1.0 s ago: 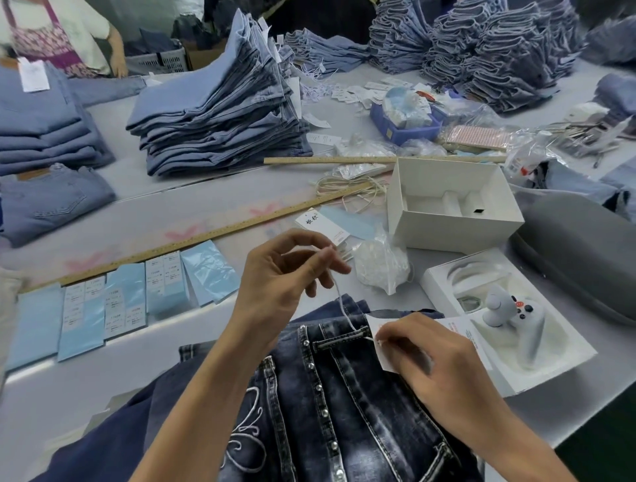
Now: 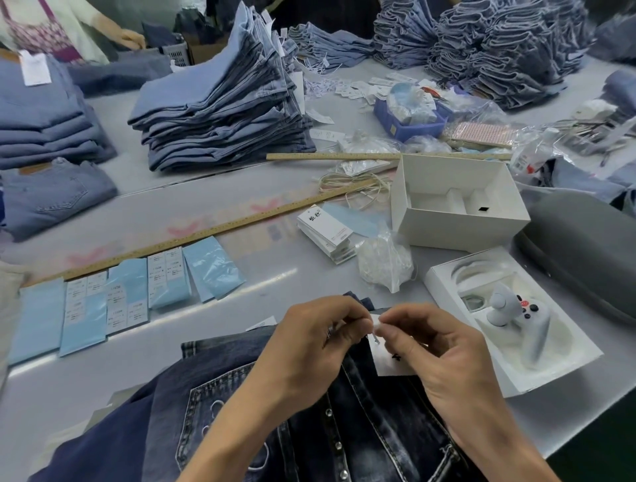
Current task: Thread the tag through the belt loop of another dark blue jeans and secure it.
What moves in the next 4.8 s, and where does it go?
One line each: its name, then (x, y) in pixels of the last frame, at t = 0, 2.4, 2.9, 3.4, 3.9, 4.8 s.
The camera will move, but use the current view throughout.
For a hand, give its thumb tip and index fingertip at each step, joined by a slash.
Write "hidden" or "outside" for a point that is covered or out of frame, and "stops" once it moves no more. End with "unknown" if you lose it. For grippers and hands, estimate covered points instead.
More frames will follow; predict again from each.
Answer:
white hang tag: (392, 350) hidden hidden (452, 334) stops
white tag string: (375, 328) hidden hidden outside hidden hidden
folded light blue jeans: hidden outside outside outside (244, 476) (273, 380)
left hand: (365, 323)/(370, 327) outside outside outside outside/(62, 477) (333, 387)/(329, 362)
right hand: (381, 328)/(381, 315) outside outside unknown

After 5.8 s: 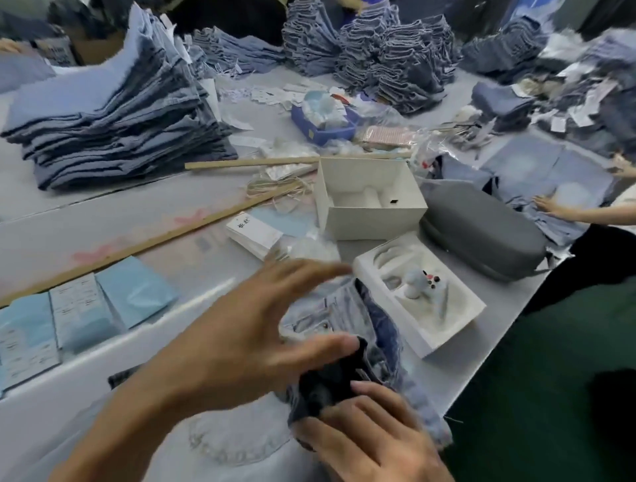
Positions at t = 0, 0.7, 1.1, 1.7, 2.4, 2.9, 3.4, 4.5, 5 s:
folded light blue jeans: (258, 427) (306, 441) (303, 436) (299, 446) (312, 448) (310, 444) (245, 428) hidden hidden
left hand: (354, 332)/(354, 261) (338, 333)/(338, 333) (337, 334)/(340, 327) (338, 325)/(342, 293) (355, 329)/(366, 291) (344, 302)/(348, 285) (275, 351)/(281, 339) unknown

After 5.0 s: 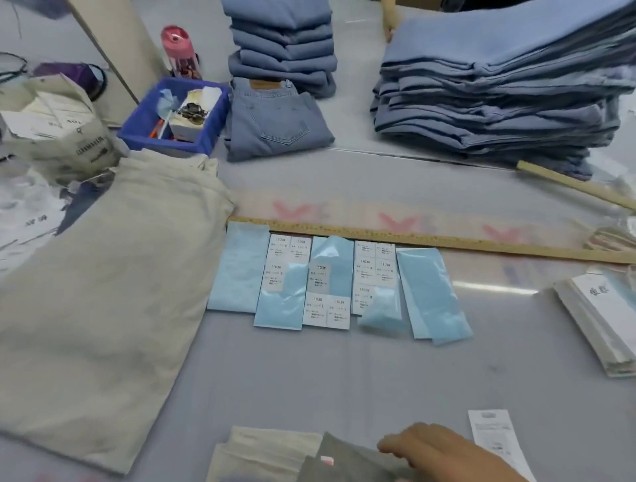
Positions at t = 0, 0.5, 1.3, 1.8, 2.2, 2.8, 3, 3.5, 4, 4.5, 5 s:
blue-backed sticker sheet: (238, 267) (238, 267) (239, 265) (229, 300) (236, 315) (229, 317) (232, 318) (232, 325) stops

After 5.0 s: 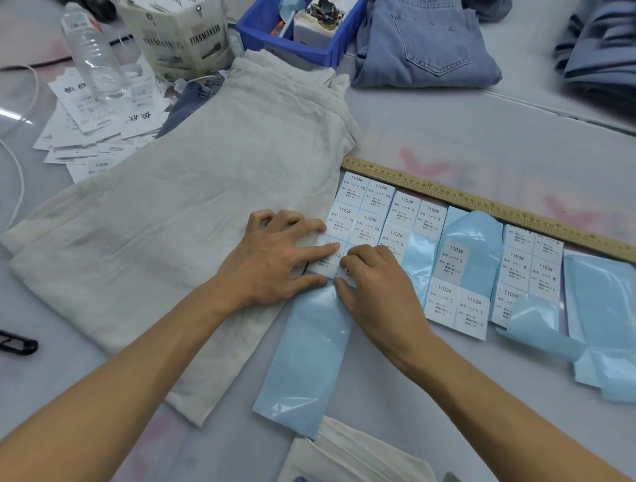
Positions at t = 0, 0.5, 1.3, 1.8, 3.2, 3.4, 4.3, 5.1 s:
blue-backed sticker sheet: (332, 288) (326, 285) (330, 284) (334, 285) (338, 283) (338, 283) (347, 269) (334, 280)
left hand: (326, 276)/(334, 243) (321, 265)/(319, 264) (334, 267)/(340, 270) (335, 271)/(330, 268) (328, 273)/(332, 276) (328, 271)/(331, 274) (346, 266)/(335, 256) (324, 280)/(334, 268)
right hand: (344, 277)/(348, 274) (344, 273)/(348, 275) (347, 278)/(348, 275) (349, 278)/(350, 281) (352, 280)/(349, 286) (352, 281)/(350, 289) (359, 272)/(363, 271) (339, 281)/(340, 272)

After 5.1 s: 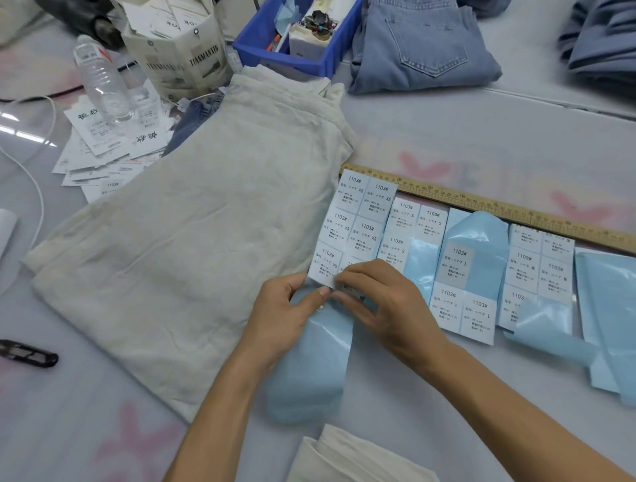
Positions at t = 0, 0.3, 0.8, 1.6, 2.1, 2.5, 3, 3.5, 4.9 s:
small white size sticker: (325, 265) (323, 272) (355, 237) outside hidden hidden hidden hidden hidden
left hand: (325, 288)/(334, 276) (322, 293)/(335, 286) (316, 286)/(322, 278) outside unknown
right hand: (338, 289)/(340, 280) (333, 293)/(334, 291) (377, 236)/(376, 238) outside unknown

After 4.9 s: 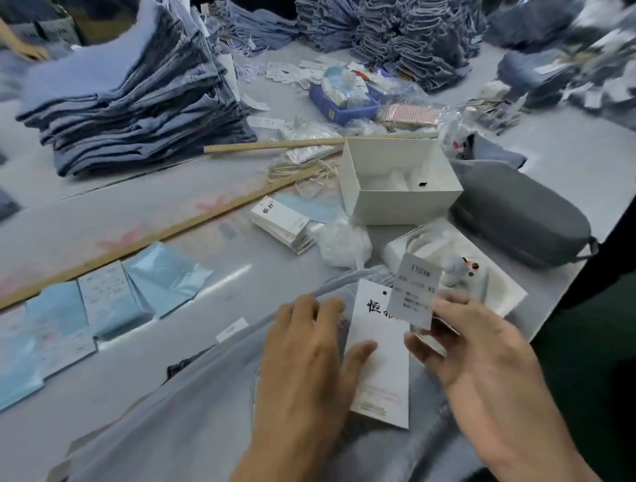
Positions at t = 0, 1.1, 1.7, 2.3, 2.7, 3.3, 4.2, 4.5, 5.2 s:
small white size sticker: (414, 290) (372, 359) (342, 309) (336, 231) (336, 239) (351, 220) (342, 311) hidden hidden
white hang tag: (379, 353) (367, 346) (328, 301) (321, 246) (321, 249) (337, 223) (340, 298) (333, 294) (317, 285)
white tag string: hidden hidden hidden hidden hidden (407, 188) (343, 230) (332, 242) (314, 260)
left hand: (371, 343)/(350, 314) (368, 357)/(362, 326) (340, 289)/(337, 270) (331, 217)/(328, 208) (340, 222)/(326, 214) (327, 192)/(345, 182) (310, 257)/(342, 210) (280, 248)/(326, 252) (291, 274)/(317, 256)
right hand: (437, 308)/(428, 305) (388, 362)/(406, 356) (369, 366)/(370, 332) (379, 257)/(368, 255) (374, 262)/(372, 265) (425, 188)/(424, 189) (345, 232)/(349, 233) (334, 249)/(333, 252) (328, 257)/(330, 256)

